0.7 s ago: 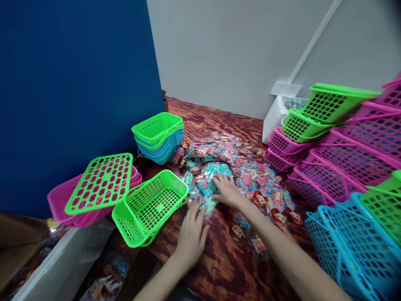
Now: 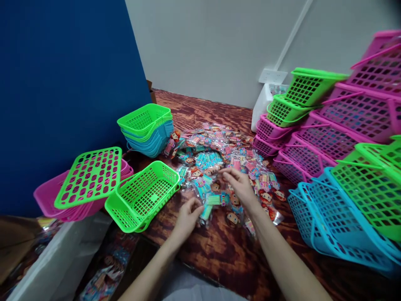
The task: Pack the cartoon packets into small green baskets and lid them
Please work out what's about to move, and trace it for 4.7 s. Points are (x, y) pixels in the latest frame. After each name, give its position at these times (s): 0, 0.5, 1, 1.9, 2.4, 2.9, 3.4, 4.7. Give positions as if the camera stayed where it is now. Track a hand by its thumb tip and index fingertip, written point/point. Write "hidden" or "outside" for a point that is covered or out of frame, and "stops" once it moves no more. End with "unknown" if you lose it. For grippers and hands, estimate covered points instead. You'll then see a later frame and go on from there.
bunch of teal cartoon packets: (209, 194) (202, 203) (195, 199) (216, 210) (215, 217) (212, 229) (211, 232) (212, 226)
left hand: (204, 208)/(200, 211) (194, 207)/(193, 208) (195, 210)/(190, 208) (206, 224)/(199, 209) (201, 218)/(204, 192) (195, 236)/(204, 222) (200, 248)/(202, 238) (199, 247)/(199, 248)
right hand: (224, 176)/(220, 176) (225, 199)/(218, 201) (206, 179)/(207, 173) (224, 222)/(218, 209) (227, 233)/(221, 211) (224, 248)/(222, 219) (219, 250)/(222, 218) (221, 241)/(226, 212)

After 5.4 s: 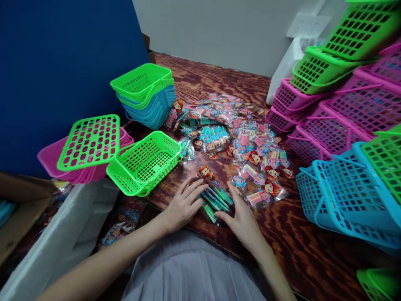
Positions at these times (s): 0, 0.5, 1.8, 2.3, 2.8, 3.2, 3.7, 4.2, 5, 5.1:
bunch of teal cartoon packets: (213, 196) (214, 194) (214, 204) (214, 204) (213, 201) (212, 203) (206, 203) (203, 211) (214, 216) (216, 217)
bunch of pink cartoon packets: (257, 189) (257, 189) (257, 189) (248, 186) (264, 200) (265, 212) (239, 192) (228, 182) (219, 201) (219, 201)
left hand: (200, 203)/(200, 206) (201, 200)/(209, 194) (207, 197)/(216, 194) (205, 201)/(210, 203) (201, 200)/(209, 200) (198, 201)/(207, 201) (194, 204)/(204, 199) (192, 209)/(198, 208) (206, 210)/(218, 204) (209, 209)/(226, 198)
right hand: (219, 210)/(229, 181) (219, 210)/(228, 181) (224, 211)/(223, 191) (251, 172)/(252, 167) (271, 198)/(271, 198) (261, 207)/(262, 205) (258, 187)/(256, 180) (240, 188)/(238, 179) (231, 209)/(218, 200) (227, 209)/(217, 205)

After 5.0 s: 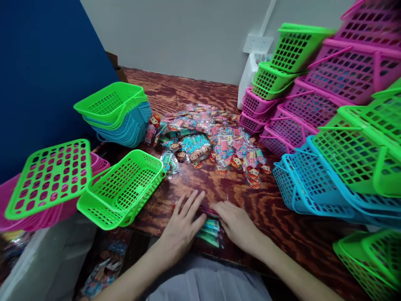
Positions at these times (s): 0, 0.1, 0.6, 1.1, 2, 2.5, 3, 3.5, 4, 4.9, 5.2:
bunch of teal cartoon packets: (206, 229) (208, 230) (208, 224) (207, 207) (194, 213) (192, 215) (192, 223) (192, 228) stops
few teal cartoon packets: (170, 163) (170, 163) (170, 163) (170, 163) (170, 163) (168, 161) (199, 198) (197, 206) (195, 209) (194, 204) (202, 205)
left hand: (198, 225)/(208, 215) (200, 223)/(214, 207) (199, 221)/(208, 212) (199, 210)/(207, 198) (183, 216)/(192, 206) (180, 220)/(189, 210) (181, 223)/(192, 215) (182, 228)/(191, 219) stops
right hand: (221, 217)/(208, 210) (218, 218)/(207, 215) (240, 148)/(238, 142) (211, 184)/(211, 183) (229, 196)/(228, 185) (167, 167)/(172, 163) (213, 204)/(197, 188) (205, 219)/(197, 183) (210, 217)/(198, 208) (205, 204)/(205, 209) (223, 203)/(219, 200)

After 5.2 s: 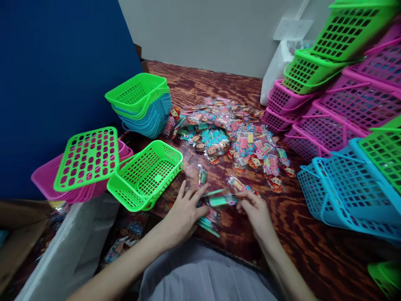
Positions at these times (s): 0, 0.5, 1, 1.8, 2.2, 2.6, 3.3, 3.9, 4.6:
bunch of teal cartoon packets: (207, 222) (208, 222) (207, 222) (208, 224) (207, 223) (207, 223) (206, 220) (212, 214) (211, 211)
pink and yellow cartoon packet: (241, 187) (241, 187) (241, 187) (241, 187) (241, 187) (241, 187) (241, 187) (258, 191) hidden
few teal cartoon packets: (219, 200) (221, 179) (225, 171) (212, 197) (209, 201) (212, 207) (214, 208) hidden hidden
left hand: (198, 219)/(209, 212) (202, 217)/(207, 216) (201, 218)/(207, 216) (198, 222)/(208, 214) (201, 221)/(209, 214) (197, 222)/(207, 213) (196, 217)/(208, 203) (204, 213)/(212, 207) (200, 211)/(212, 201)
right hand: (243, 201)/(238, 198) (236, 182)/(241, 170) (222, 167)/(225, 164) (216, 199)/(211, 196) (211, 212)/(206, 197) (219, 219)/(208, 201) (219, 215)/(209, 203) (255, 192)/(247, 181) (266, 166)/(271, 164)

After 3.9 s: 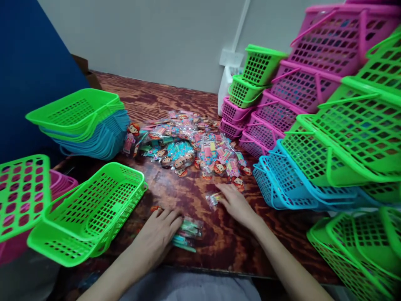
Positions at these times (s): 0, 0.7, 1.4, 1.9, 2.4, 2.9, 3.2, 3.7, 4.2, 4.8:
handful of pink cartoon packets: hidden (228, 168) (211, 201) (213, 198) (214, 202) (211, 195) (211, 193) (209, 188) (209, 196) (200, 206)
right hand: (221, 198)/(213, 188) (227, 171)/(231, 169) (229, 213)/(222, 198) (228, 209)/(227, 208) (231, 217)/(225, 213) (227, 210)/(221, 206) (223, 204)/(216, 192) (221, 200)/(217, 189) (221, 207)/(214, 192) (215, 221)/(209, 192)

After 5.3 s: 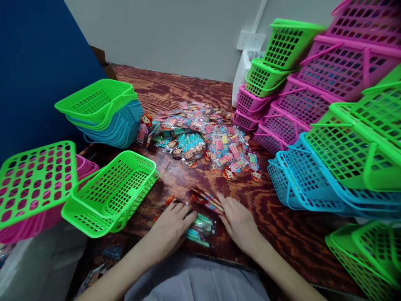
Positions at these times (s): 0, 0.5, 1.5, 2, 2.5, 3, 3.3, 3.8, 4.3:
handful of pink cartoon packets: (207, 200) (205, 196) (226, 184) (226, 187) (215, 197) (204, 206) stops
pink cartoon packet: hidden hidden (254, 168) (254, 168) (254, 168) (253, 159) (239, 178) (236, 185) (237, 198)
left hand: (184, 228)/(197, 216) (186, 232)/(200, 216) (186, 233)/(200, 216) (186, 234)/(200, 217) (191, 230)/(199, 216) (182, 225)/(204, 205) (184, 229)/(199, 208) stops
right hand: (223, 213)/(215, 193) (217, 208)/(211, 188) (227, 188)/(225, 184) (225, 190)/(222, 190) (197, 208)/(193, 208) (253, 161)/(249, 154) (248, 175)/(245, 172) (248, 186)/(244, 179) (250, 205)/(246, 199)

